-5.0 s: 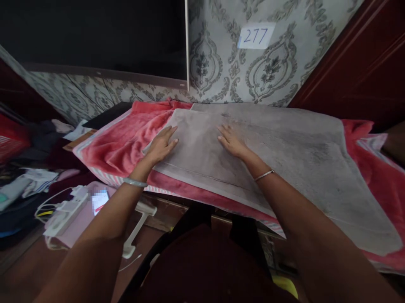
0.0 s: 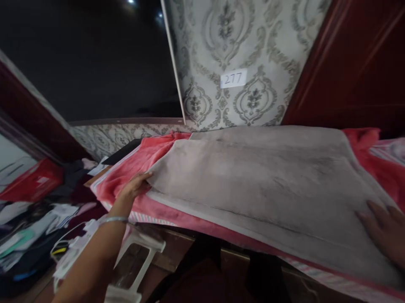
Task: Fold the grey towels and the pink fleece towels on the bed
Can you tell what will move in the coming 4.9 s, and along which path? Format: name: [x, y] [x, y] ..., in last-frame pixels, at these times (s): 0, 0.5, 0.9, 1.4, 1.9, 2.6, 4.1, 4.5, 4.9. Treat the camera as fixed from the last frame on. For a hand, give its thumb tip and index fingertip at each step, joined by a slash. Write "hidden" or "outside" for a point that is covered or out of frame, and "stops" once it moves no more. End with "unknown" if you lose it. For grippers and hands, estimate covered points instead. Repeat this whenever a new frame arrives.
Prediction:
grey towel: [259, 181] [249, 179] [265, 179] [265, 179] [258, 179] [251, 178] [261, 180] [261, 178] [261, 177]
left hand: [157, 174]/[154, 175] [160, 165]/[160, 166] [217, 155]/[216, 157] [241, 208]/[255, 192] [237, 206]/[247, 191] [238, 206]/[248, 200] [259, 211]/[272, 204] [265, 213]/[272, 206] [265, 213]/[271, 207]

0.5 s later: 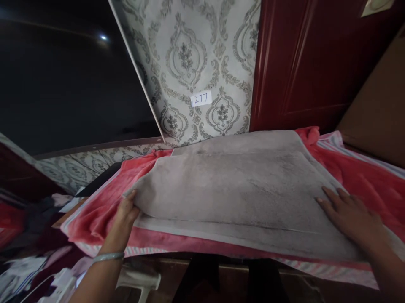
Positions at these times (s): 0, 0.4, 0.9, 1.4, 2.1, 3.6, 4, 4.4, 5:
grey towel: [231, 187] [242, 185] [244, 184] [238, 185] [232, 185] [242, 185] [241, 183] [240, 183] [237, 183]
left hand: [141, 188]/[141, 189] [195, 170]/[195, 172] [227, 218]/[236, 199] [222, 217]/[229, 199] [223, 216]/[231, 208] [243, 217]/[253, 208] [247, 218]/[253, 210] stops
right hand: [322, 197]/[323, 187] [319, 197]/[321, 187] [319, 197]/[322, 188] [225, 172]/[222, 163] unknown

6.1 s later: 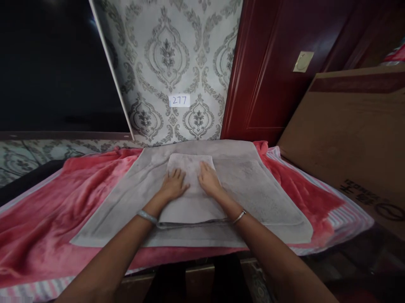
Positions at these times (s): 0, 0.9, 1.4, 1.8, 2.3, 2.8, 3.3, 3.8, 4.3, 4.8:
left hand: [187, 184]/[185, 173] [186, 189]/[181, 176] [183, 188]/[182, 180] [181, 189]/[182, 187] [181, 187]/[183, 186] [184, 186]/[185, 177] [183, 184]/[185, 176] [183, 183]/[184, 175] [184, 183]/[184, 176] [184, 184]/[187, 180]
right hand: [200, 175]/[200, 163] [182, 173]/[178, 166] [193, 164]/[192, 158] [175, 167]/[171, 162] [196, 164]/[196, 158] [189, 191]/[186, 178] [241, 197]/[240, 186] [282, 199]/[284, 191] [284, 196]/[286, 200] [280, 192]/[280, 192]

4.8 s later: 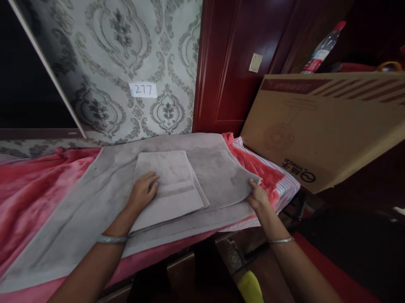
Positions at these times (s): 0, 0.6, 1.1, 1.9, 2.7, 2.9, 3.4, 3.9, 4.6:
grey towel: [184, 183] [174, 187] [177, 185] [175, 181] [175, 184] [175, 183] [172, 183] stops
left hand: [157, 183]/[160, 179] [149, 176]/[155, 174] [179, 180]/[177, 160] unknown
right hand: [245, 176]/[244, 177] [183, 216]/[169, 199] [184, 219]/[169, 201] [185, 213]/[168, 196] [177, 219]/[161, 205] [177, 218]/[160, 205] [177, 201]/[171, 194] [180, 188]/[176, 179] [176, 165]/[173, 158]

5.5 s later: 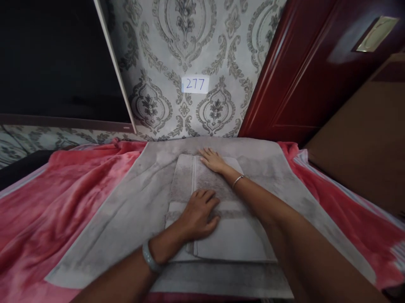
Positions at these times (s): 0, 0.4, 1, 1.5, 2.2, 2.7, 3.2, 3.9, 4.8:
grey towel: [212, 198] [212, 198] [212, 198] [212, 198] [217, 205] [217, 201] [217, 202] [216, 205] [212, 202]
left hand: [217, 217]/[221, 203] [212, 197]/[212, 183] [212, 199]/[213, 185] [180, 226]/[183, 211] [172, 256]/[176, 236] [169, 252]/[173, 233] [165, 252]/[175, 234] [163, 254]/[174, 240] [220, 243]/[216, 213]
right hand: [200, 160]/[198, 152] [206, 224]/[203, 203] [207, 269]/[201, 235] [279, 250]/[268, 230] [273, 263]/[266, 240] [273, 254]/[264, 230] [279, 257]/[263, 233] [279, 259]/[263, 233] [236, 220]/[231, 204]

